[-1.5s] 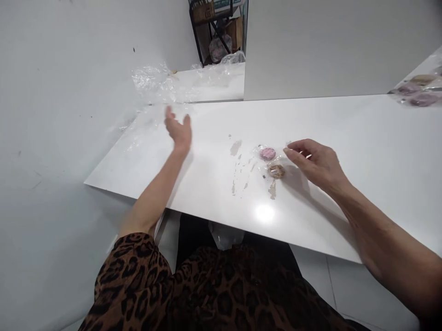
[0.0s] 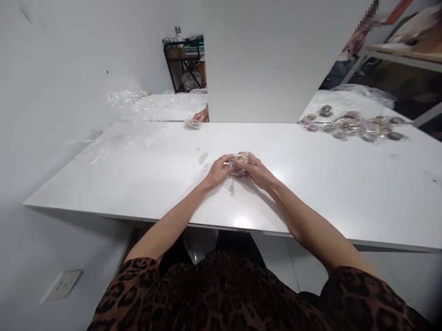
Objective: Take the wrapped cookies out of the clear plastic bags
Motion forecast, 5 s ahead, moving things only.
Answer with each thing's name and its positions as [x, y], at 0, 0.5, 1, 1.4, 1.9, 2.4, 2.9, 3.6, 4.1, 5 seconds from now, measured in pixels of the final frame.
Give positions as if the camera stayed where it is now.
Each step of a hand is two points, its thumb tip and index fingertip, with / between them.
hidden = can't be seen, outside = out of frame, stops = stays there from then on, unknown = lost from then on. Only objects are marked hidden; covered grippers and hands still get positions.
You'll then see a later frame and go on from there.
wrapped pink cookie: [235, 166] [311, 124] hidden hidden hidden hidden hidden hidden hidden hidden
wrapped golden cookie: [241, 160] [316, 121] hidden hidden hidden hidden hidden hidden hidden hidden
clear plastic bag: [193, 123] [193, 123] [193, 123] [190, 127] [215, 146] [218, 157] [225, 153] [229, 145] [223, 145] [243, 170]
left hand: [239, 166]/[238, 158] [232, 164]/[234, 157] [226, 157]/[231, 150] [218, 151]/[223, 144] [206, 138]/[206, 135] unknown
right hand: [234, 162]/[238, 156] [315, 109]/[316, 112] [214, 132]/[221, 130] [193, 135]/[197, 123] [223, 137]/[227, 145] [219, 164]/[227, 149] [233, 146]/[235, 154] [231, 153]/[237, 146] [236, 148]/[242, 148] [258, 131]/[254, 135]

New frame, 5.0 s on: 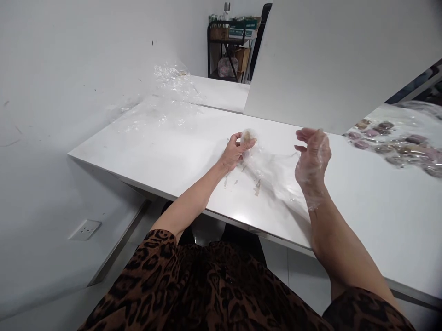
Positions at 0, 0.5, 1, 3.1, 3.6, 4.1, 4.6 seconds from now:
clear plastic bag: [280, 170] [291, 176] [281, 154] [281, 110] [222, 82] [185, 95] [157, 105]
pair of wrapped cookies: [246, 142] [250, 159] [239, 142] [246, 163] [246, 163] [246, 163] [250, 163]
left hand: [259, 138]/[246, 135] [261, 137]/[256, 144] [230, 129]/[240, 130] [238, 133]/[250, 134] [171, 76]/[177, 75] unknown
right hand: [311, 132]/[300, 135] [284, 148]/[292, 150] [299, 139]/[300, 145] [279, 3]/[292, 1] [291, 97]/[301, 86] [259, 151]/[264, 147] [247, 155]/[251, 145]

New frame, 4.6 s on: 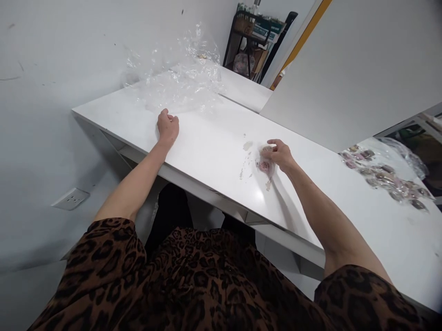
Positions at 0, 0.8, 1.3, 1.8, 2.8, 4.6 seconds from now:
pair of wrapped cookies: [264, 160] [260, 165] [282, 181] hidden hidden hidden
clear plastic bag: hidden [250, 107] [250, 107] [250, 107] [254, 112] [282, 156]
right hand: [262, 153]/[266, 144] [254, 171]/[261, 162] [273, 175]/[279, 178] unknown

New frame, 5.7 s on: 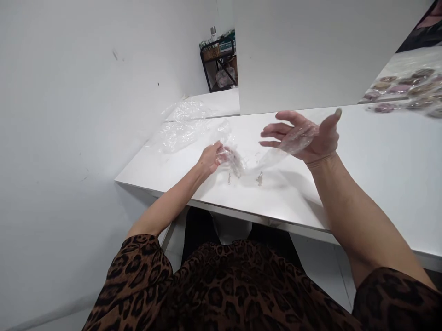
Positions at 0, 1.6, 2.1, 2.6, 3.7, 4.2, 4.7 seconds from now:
clear plastic bag: [252, 161] hidden hidden [223, 77] [182, 99] [173, 124] [168, 130]
right hand: [323, 108]/[273, 119] [278, 127]/[281, 129] [268, 129]/[271, 129] [252, 126]/[255, 131] [273, 128]/[273, 123] [264, 139]/[267, 136] [250, 164]/[252, 154]

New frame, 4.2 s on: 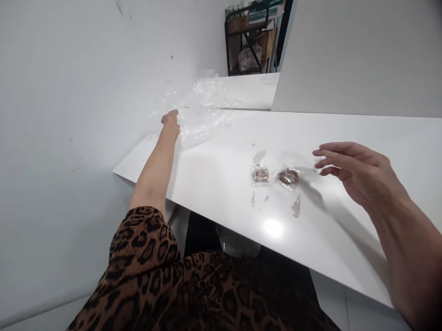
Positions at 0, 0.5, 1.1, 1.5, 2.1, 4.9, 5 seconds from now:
clear plastic bag: [186, 112] [180, 120] stops
wrapped beige cookie: [260, 174] [262, 174] [283, 176] [294, 169] [377, 158] hidden hidden
wrapped dark brown cookie: [288, 177] [288, 174] [330, 158] [317, 165] [377, 154] hidden hidden
left hand: [177, 107]/[168, 110] [267, 180]/[260, 166] [292, 188]/[281, 164] [303, 182]/[299, 156] [291, 168]/[292, 155] [294, 166]/[297, 156] [294, 167]/[298, 156]
right hand: [320, 155]/[320, 151] [281, 180]/[282, 164] [315, 163]/[332, 159] [301, 174]/[316, 166] [366, 161]/[383, 143] [401, 112]/[395, 114] [382, 112]/[378, 113]

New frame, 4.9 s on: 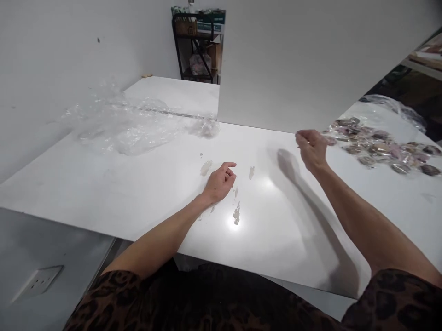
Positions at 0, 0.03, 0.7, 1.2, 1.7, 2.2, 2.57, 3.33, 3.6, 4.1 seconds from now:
clear plastic bag: [206, 127] [206, 127] [203, 131] [216, 188] [223, 189] [206, 206] [228, 222] [226, 197] [227, 204] [224, 245]
left hand: [235, 177]/[237, 167] [235, 177]/[237, 167] [227, 161]/[226, 159] [227, 158]/[228, 159] [222, 159]/[217, 148] [216, 170]/[212, 166] [230, 186]/[233, 169] [205, 169]/[209, 147] [191, 148]/[195, 138] [246, 189]/[247, 174]
right hand: [295, 135]/[293, 135] [286, 134]/[285, 134] [208, 132]/[215, 128] [234, 182]/[239, 179] [241, 182]/[246, 177] [213, 236]/[206, 228] [229, 191]/[240, 166] [267, 162]/[273, 159] [266, 160]/[267, 159] [272, 164]/[277, 165]

